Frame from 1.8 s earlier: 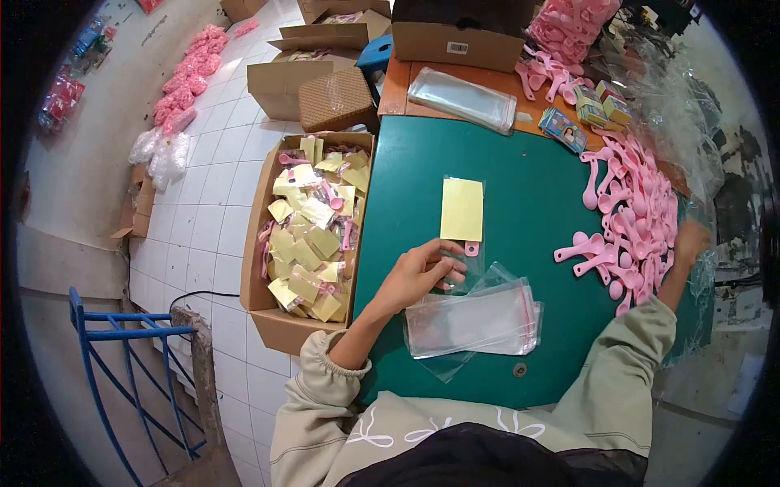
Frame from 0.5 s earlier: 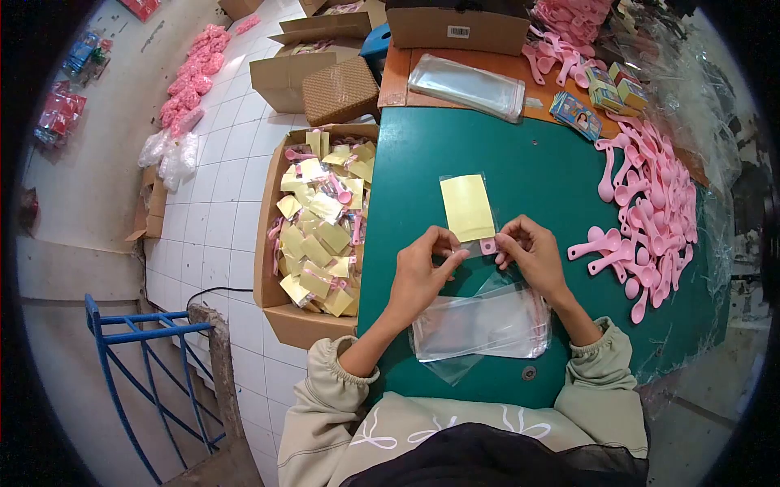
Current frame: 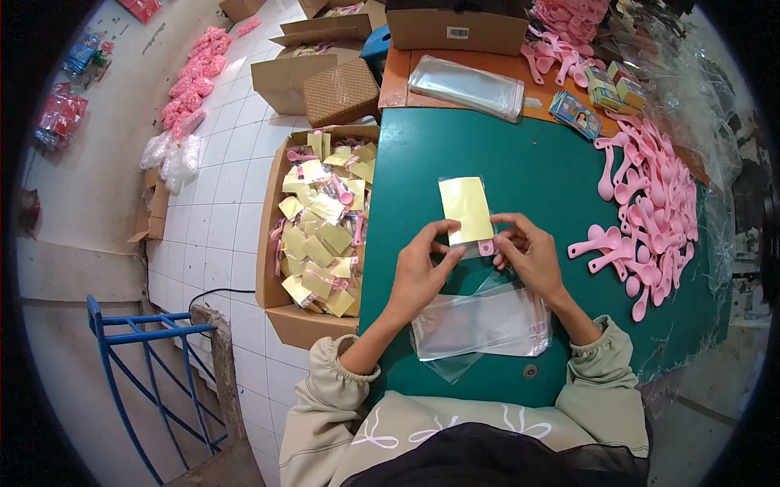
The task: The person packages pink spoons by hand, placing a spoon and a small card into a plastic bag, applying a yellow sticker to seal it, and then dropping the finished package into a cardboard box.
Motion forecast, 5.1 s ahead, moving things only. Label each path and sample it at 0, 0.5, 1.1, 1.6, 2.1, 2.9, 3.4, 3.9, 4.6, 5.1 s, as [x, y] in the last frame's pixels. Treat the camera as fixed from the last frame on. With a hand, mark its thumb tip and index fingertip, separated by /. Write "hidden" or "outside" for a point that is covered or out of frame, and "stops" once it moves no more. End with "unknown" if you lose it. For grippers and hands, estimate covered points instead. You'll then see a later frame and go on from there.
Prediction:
clear packet with yellow card and pink spoon: [467, 217] [321, 218] hidden hidden hidden hidden hidden hidden hidden hidden
pink plastic spoon: [592, 245] [586, 243] [541, 248] [536, 236] [524, 246] [504, 269] [454, 294] [437, 280] [461, 293] [477, 302]
clear plastic bag: [473, 328] [473, 328] [474, 295] [478, 259] [480, 272] [484, 276] [469, 272] [456, 252] [482, 291] [484, 290]
picture card with yellow back: hidden hidden hidden hidden hidden hidden [577, 113] [577, 112] [526, 290] [500, 280]
left hand: [461, 250]/[454, 228] [337, 225]/[325, 211] [486, 272]/[483, 258] [480, 265]/[466, 226] [490, 277]/[477, 231] [490, 264]/[488, 234] [471, 245]/[489, 250] [442, 232]/[463, 232] [479, 275]/[488, 269] [477, 277]/[472, 239]
right hand: [494, 241]/[493, 229] [581, 244]/[575, 225] [558, 225]/[561, 202] [555, 211]/[561, 201] [549, 219]/[561, 203] [525, 239]/[538, 224] [502, 305]/[484, 252] [591, 119]/[601, 114] [548, 264]/[544, 246] [508, 273]/[524, 263]

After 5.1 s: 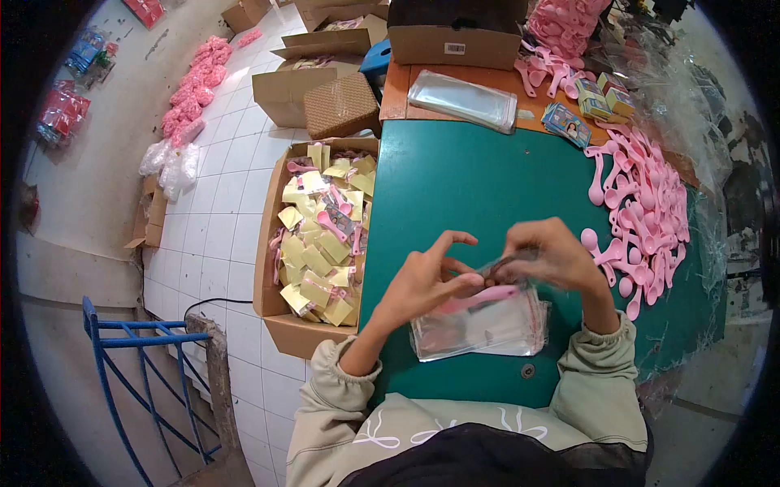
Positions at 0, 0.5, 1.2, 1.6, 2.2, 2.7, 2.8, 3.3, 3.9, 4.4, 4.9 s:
pink plastic spoon: [475, 298] [486, 258] [479, 224] [480, 226] [477, 240] [478, 241] [480, 240] [483, 243] [481, 243] hidden hidden
clear plastic bag: [481, 287] [498, 248] [464, 212] [463, 213] [463, 224] [464, 223] [466, 223] [465, 217] [462, 216] [316, 222] [326, 234]
picture card with yellow back: [497, 273] [484, 242] [460, 194] [459, 195] [460, 206] [461, 206] [463, 207] [464, 210] [462, 209] [313, 218] [324, 233]
pink plastic spoon: [598, 254] [598, 254] [598, 254] [598, 254] [598, 254] [598, 254] [598, 254] [598, 254] [598, 254] [599, 259] [587, 233]
left hand: [475, 276]/[469, 241] [462, 265]/[448, 214] [452, 250]/[446, 225] [449, 244]/[441, 220] [451, 255]/[462, 243] [443, 248]/[457, 244] [448, 255]/[455, 243] [455, 255]/[449, 249] [458, 250]/[450, 233] [317, 259]/[299, 232] [498, 303]/[496, 279]
right hand: [504, 271]/[519, 261] [518, 239]/[518, 234] [476, 274]/[474, 259] [467, 277]/[468, 269] [662, 196]/[665, 187] [491, 253]/[491, 242] [493, 254]/[496, 245] [488, 243]/[490, 243] [488, 237]/[487, 221] [599, 259]/[606, 246] [584, 235]/[587, 225]

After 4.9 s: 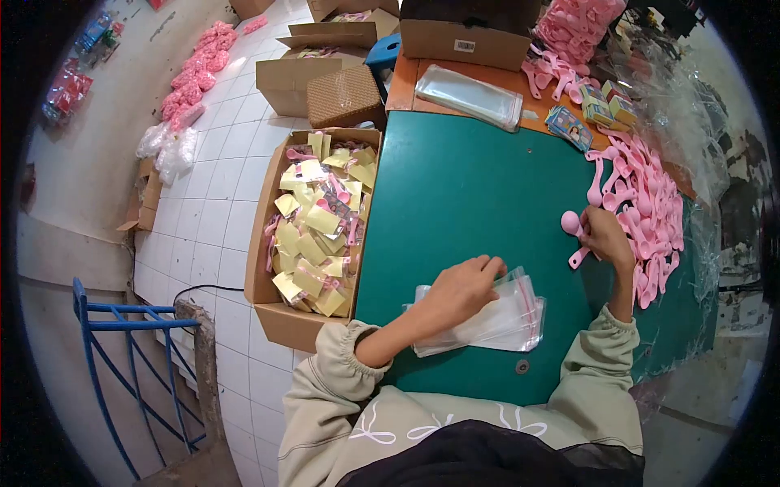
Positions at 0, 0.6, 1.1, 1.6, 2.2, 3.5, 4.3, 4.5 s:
pink plastic spoon: [585, 234] [549, 262] [536, 267] [539, 222] [512, 254] [456, 266] [488, 279] [486, 273]
clear plastic bag: [481, 310] [473, 300] [468, 251] [482, 274] [476, 279] [473, 253] [494, 280] [493, 262]
picture card with yellow back: hidden hidden hidden hidden [569, 127] [553, 143] [509, 280] [499, 250]
left hand: [496, 296]/[496, 273] [494, 277]/[497, 264] [466, 234]/[468, 207] [487, 256]/[491, 232] [487, 245]/[496, 242] [471, 222]/[486, 228] [505, 252]/[491, 221] [481, 253]/[471, 223]
right hand: [582, 236]/[585, 226] [552, 268]/[552, 254] [541, 271]/[542, 262] [561, 212]/[567, 206] [525, 230]/[539, 219] [583, 144]/[579, 135] [506, 269]/[510, 252] [512, 250]/[522, 242]

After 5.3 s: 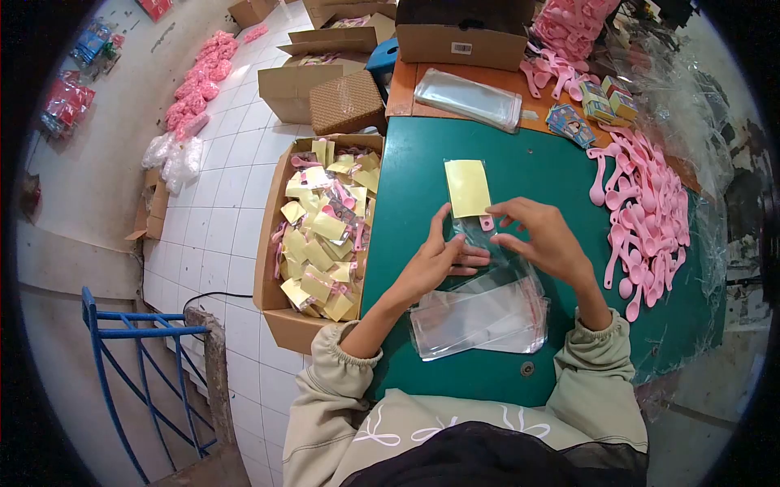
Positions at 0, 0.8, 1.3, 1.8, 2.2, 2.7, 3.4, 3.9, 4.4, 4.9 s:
pink plastic spoon: [486, 220] [484, 221] [485, 225] [483, 226] [486, 234] [484, 235] [491, 232] [489, 234] [489, 234] [391, 252]
clear plastic bag: [469, 207] [467, 209] [468, 212] [464, 213] [466, 219] [467, 220] [472, 216] [468, 210] [466, 210] [377, 220]
picture card with yellow back: [468, 187] [466, 190] [465, 192] [464, 196] [464, 203] [463, 202] [469, 202] [466, 203] [465, 203] [376, 213]
left hand: [462, 234]/[450, 208] [458, 241]/[449, 213] [457, 241]/[448, 212] [449, 247]/[438, 219] [460, 256]/[443, 210] [460, 258]/[468, 239] [465, 257]/[464, 247] [461, 251]/[456, 244] [462, 246]/[453, 235] [361, 261]/[354, 226]
right hand: [499, 240]/[493, 215] [470, 267]/[472, 253] [494, 271]/[494, 255] [466, 276]/[467, 265] [475, 288]/[478, 276] [690, 188]/[695, 176] [504, 252]/[507, 242] [495, 226]/[498, 227] [494, 225]/[493, 217] [602, 161]/[617, 145]

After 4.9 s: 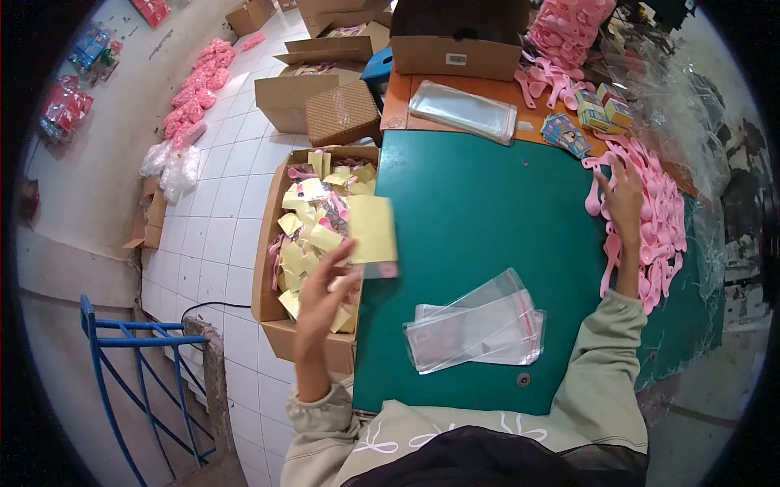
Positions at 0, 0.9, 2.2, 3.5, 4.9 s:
clear plastic bag: [373, 236] [325, 243] [325, 243] hidden hidden
picture card with yellow back: [372, 229] [321, 241] stops
pink plastic spoon: hidden [523, 270] [523, 270] [504, 261] [441, 307]
clear plastic bag: [469, 319] [454, 319] [455, 314] [466, 295] [452, 292]
pink plastic spoon: hidden [588, 282] [573, 247] stops
left hand: [357, 277]/[350, 242] [458, 297]/[452, 269] [470, 297]/[475, 285] [465, 279]/[466, 269] [450, 262]/[468, 274]
right hand: [597, 171]/[613, 155] [568, 307]/[596, 264] [600, 219]/[587, 195] [529, 240]/[545, 217] [481, 310]/[473, 263]

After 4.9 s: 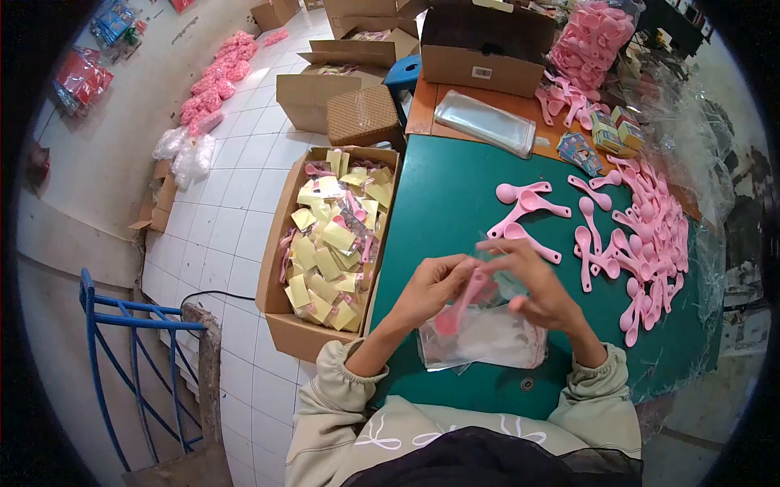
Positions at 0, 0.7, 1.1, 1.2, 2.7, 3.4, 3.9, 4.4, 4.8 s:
pink plastic spoon: [462, 301] [443, 289] [446, 290] [445, 292] [490, 293] [471, 264] [467, 279] [466, 288] [471, 283]
clear plastic bag: [469, 290] [460, 264] [466, 270] [470, 272] [498, 277] [460, 250] [457, 262] [454, 267] [455, 270]
picture card with yellow back: [579, 152] [578, 150] [590, 154] [575, 154] [487, 275] [455, 232] [452, 247] stops
left hand: [470, 261]/[485, 274] [451, 247]/[469, 252] [462, 251]/[476, 255] [463, 254]/[479, 257] [454, 285]/[449, 231] [444, 304]/[433, 259] [441, 291]/[427, 246] [445, 304]/[460, 290] [443, 311]/[460, 301]
right hand: [500, 305]/[493, 262] [587, 154]/[593, 148] [606, 157]/[610, 149] [588, 163]/[588, 153] [512, 273]/[518, 264] [459, 313]/[459, 299] [452, 329]/[456, 319] [669, 211]/[677, 204] [487, 298]/[484, 288]

